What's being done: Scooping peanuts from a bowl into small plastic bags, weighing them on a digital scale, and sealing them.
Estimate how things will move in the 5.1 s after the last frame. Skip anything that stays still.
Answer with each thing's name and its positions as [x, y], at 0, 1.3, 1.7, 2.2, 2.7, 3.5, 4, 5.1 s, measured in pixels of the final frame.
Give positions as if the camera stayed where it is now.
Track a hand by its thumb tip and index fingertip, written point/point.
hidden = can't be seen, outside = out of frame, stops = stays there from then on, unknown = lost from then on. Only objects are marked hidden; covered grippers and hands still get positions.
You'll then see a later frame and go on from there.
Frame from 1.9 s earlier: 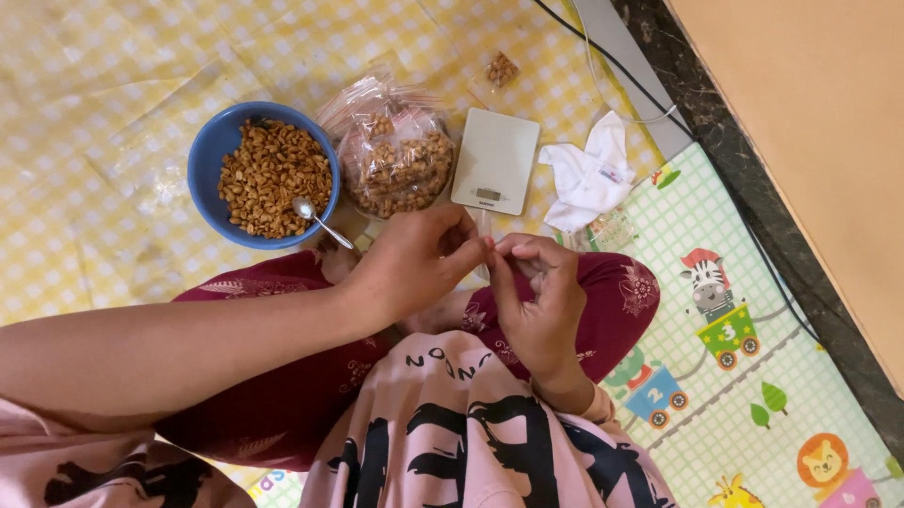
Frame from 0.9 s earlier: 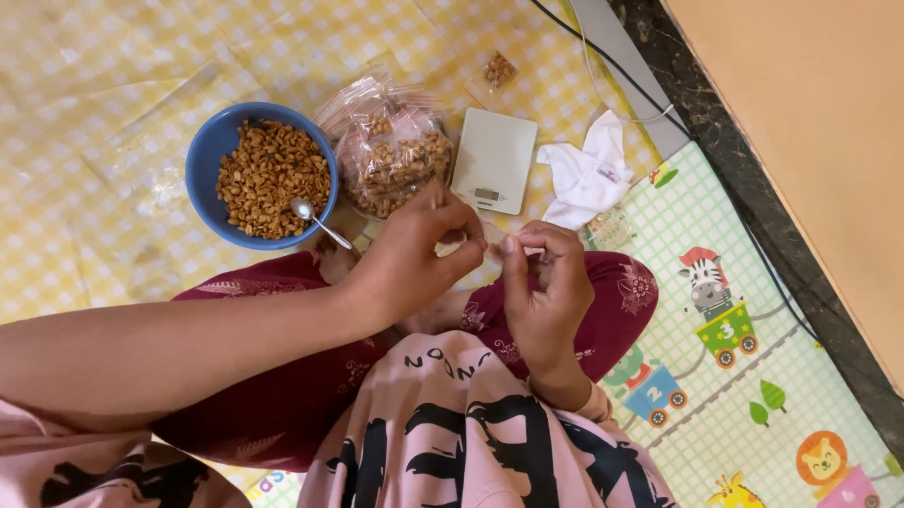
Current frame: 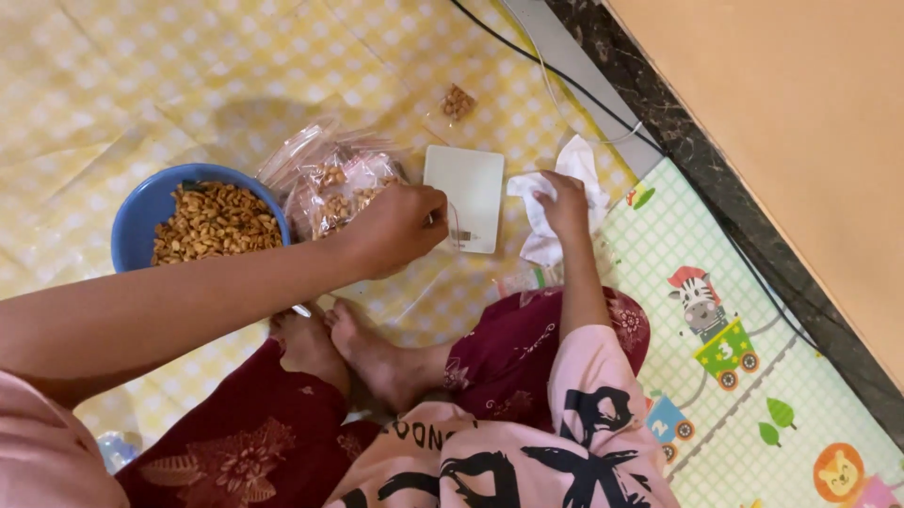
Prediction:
white cloth: [557, 202] [572, 179] [520, 200] [512, 213] [560, 206] [521, 199] [515, 214] [593, 202]
small clear zip bag of peanuts: [455, 229] [498, 193] [506, 198] [502, 200] [482, 167] [494, 187] [496, 175] [501, 167]
left hand: [442, 227]/[429, 228] [494, 183]/[483, 192] [507, 178]/[500, 182] [504, 174]/[496, 179] [479, 156]/[474, 165] [498, 161]/[494, 172] [496, 154]/[494, 165] [493, 164]/[498, 146]
right hand: [537, 197]/[543, 177] [580, 173]/[595, 158] [513, 179]/[520, 165] [502, 191]/[518, 169] [596, 167]/[604, 164] [505, 187]/[508, 179] [496, 211]/[513, 203] [507, 187]/[527, 153]

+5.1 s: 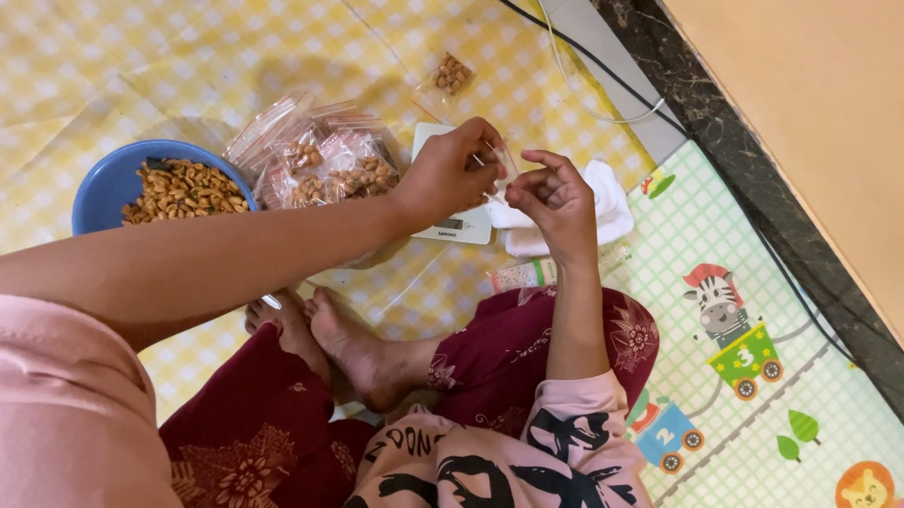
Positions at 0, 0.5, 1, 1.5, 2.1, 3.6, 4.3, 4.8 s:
white cloth: [596, 212] [596, 212] [596, 212] [596, 212] [596, 212] [560, 195] [540, 193] [541, 198]
small clear zip bag of peanuts: [500, 172] [493, 185] [488, 193] [487, 194] [493, 191] [435, 51] [432, 62] [416, 89]
left hand: [491, 170]/[496, 152] [494, 184]/[496, 180] [494, 194]/[494, 185] [493, 191]/[491, 188] [489, 189]/[488, 194] [406, 48]/[412, 48] [427, 50]/[415, 51] [386, 178]/[381, 154]
right hand: [507, 193]/[528, 157] [509, 192]/[530, 161] [502, 191]/[529, 149] [500, 190]/[540, 138] [500, 187]/[543, 136] [523, 196]/[531, 184] [557, 187]/[569, 177] [543, 170]/[546, 151]

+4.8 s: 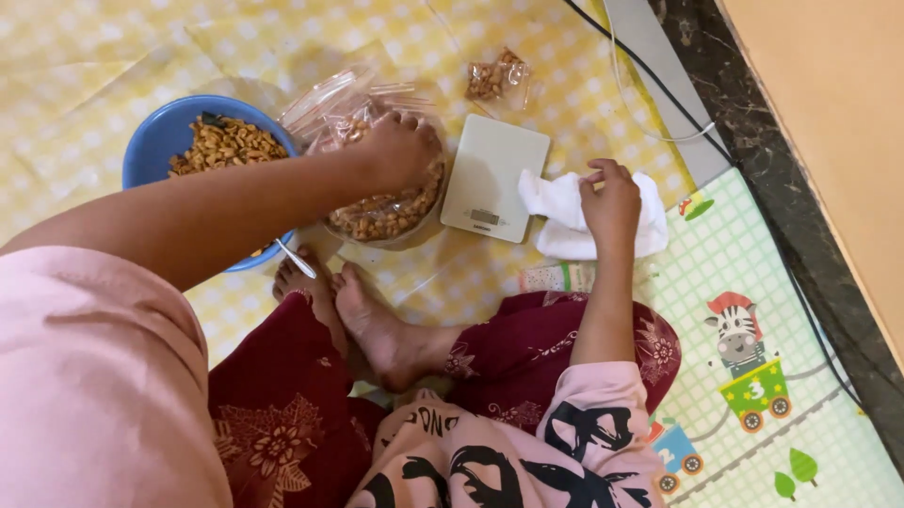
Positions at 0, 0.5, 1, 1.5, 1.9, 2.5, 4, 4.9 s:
white cloth: [582, 216] [585, 227] [585, 227] [585, 227] [607, 227] [610, 215] [619, 212] [619, 212]
small clear zip bag of peanuts: hidden [418, 166] [404, 148] [456, 143] [451, 136] [447, 146] [499, 208] [507, 199]
left hand: [424, 172]/[422, 147] [390, 206]/[397, 183] [396, 200]/[377, 174] [401, 129]/[388, 88] [441, 126]/[447, 120] [455, 151]/[459, 137] [495, 196]/[485, 206] [503, 180]/[504, 202]
right hand: [583, 186]/[589, 168] [438, 187]/[427, 166] [427, 175]/[423, 150] [473, 165]/[478, 151] [522, 189]/[541, 158] [661, 226]/[670, 215] [505, 199]/[510, 200] [513, 193]/[516, 183]

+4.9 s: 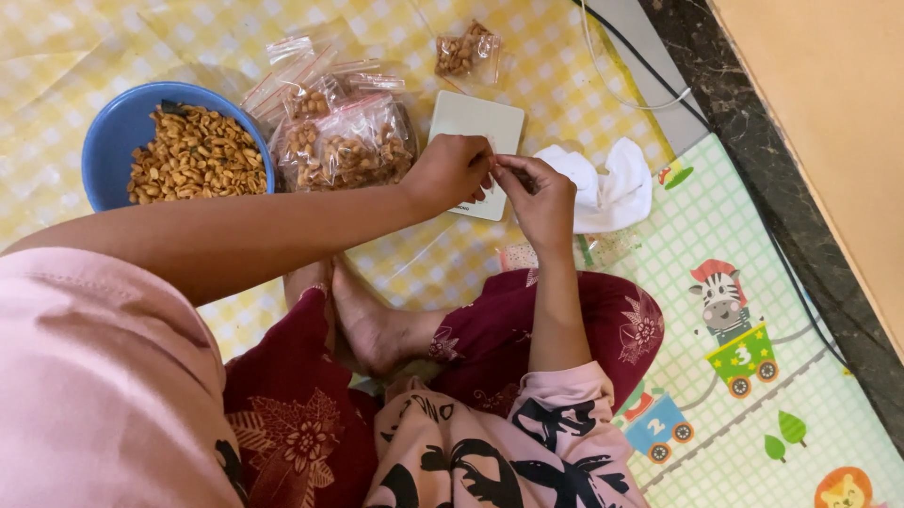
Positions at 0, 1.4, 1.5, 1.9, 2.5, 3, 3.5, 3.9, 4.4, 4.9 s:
small clear zip bag of peanuts: [489, 175] [499, 165] [501, 166] [505, 172] [508, 162] [417, 196] [325, 245] [260, 247] [106, 266] [90, 257]
metal spoon: [257, 244] [257, 244] [257, 244] [257, 244] [257, 244] [257, 244] [257, 244] [257, 244] [252, 208] [187, 189]
left hand: [484, 156]/[487, 177] [500, 157]/[504, 166] [501, 159]/[506, 166] [508, 160]/[501, 170] [501, 157]/[485, 163] [415, 226]/[415, 189] [349, 261]/[320, 222] [277, 255]/[243, 226] [121, 253]/[70, 243] [115, 246]/[54, 235]
right hand: [495, 169]/[497, 158] [512, 162]/[511, 150] [516, 161]/[512, 150] [519, 160]/[508, 160] [513, 155]/[515, 151] [428, 204]/[428, 194] [334, 250]/[321, 240] [281, 233]/[279, 221] [277, 226]/[272, 210] [227, 191]/[213, 183]

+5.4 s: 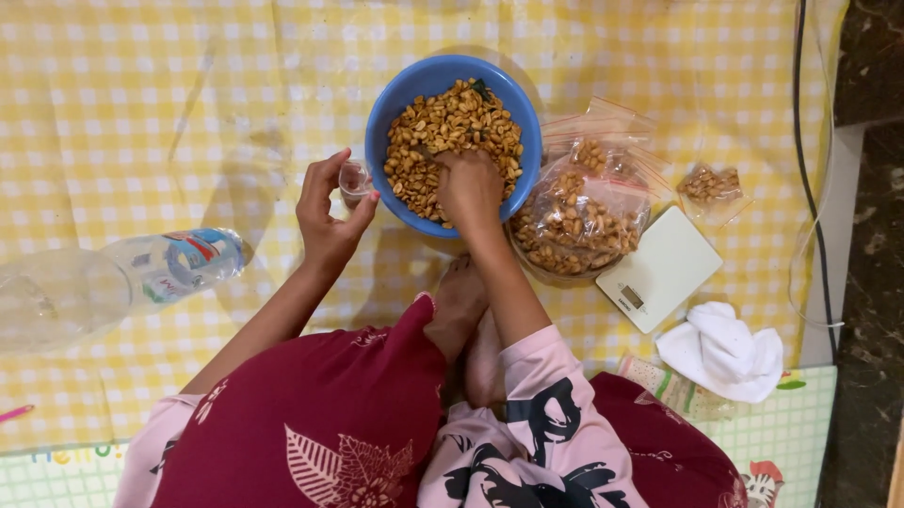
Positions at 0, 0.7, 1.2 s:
small clear zip bag of peanuts: [355, 182] [388, 197] [420, 222]
metal spoon: [431, 155] [470, 186] [447, 226]
left hand: [379, 188]/[348, 147] [413, 202]/[389, 157] [441, 228]/[421, 184]
right hand: [447, 167]/[439, 161] [485, 194]/[467, 186] [472, 245]/[459, 230]

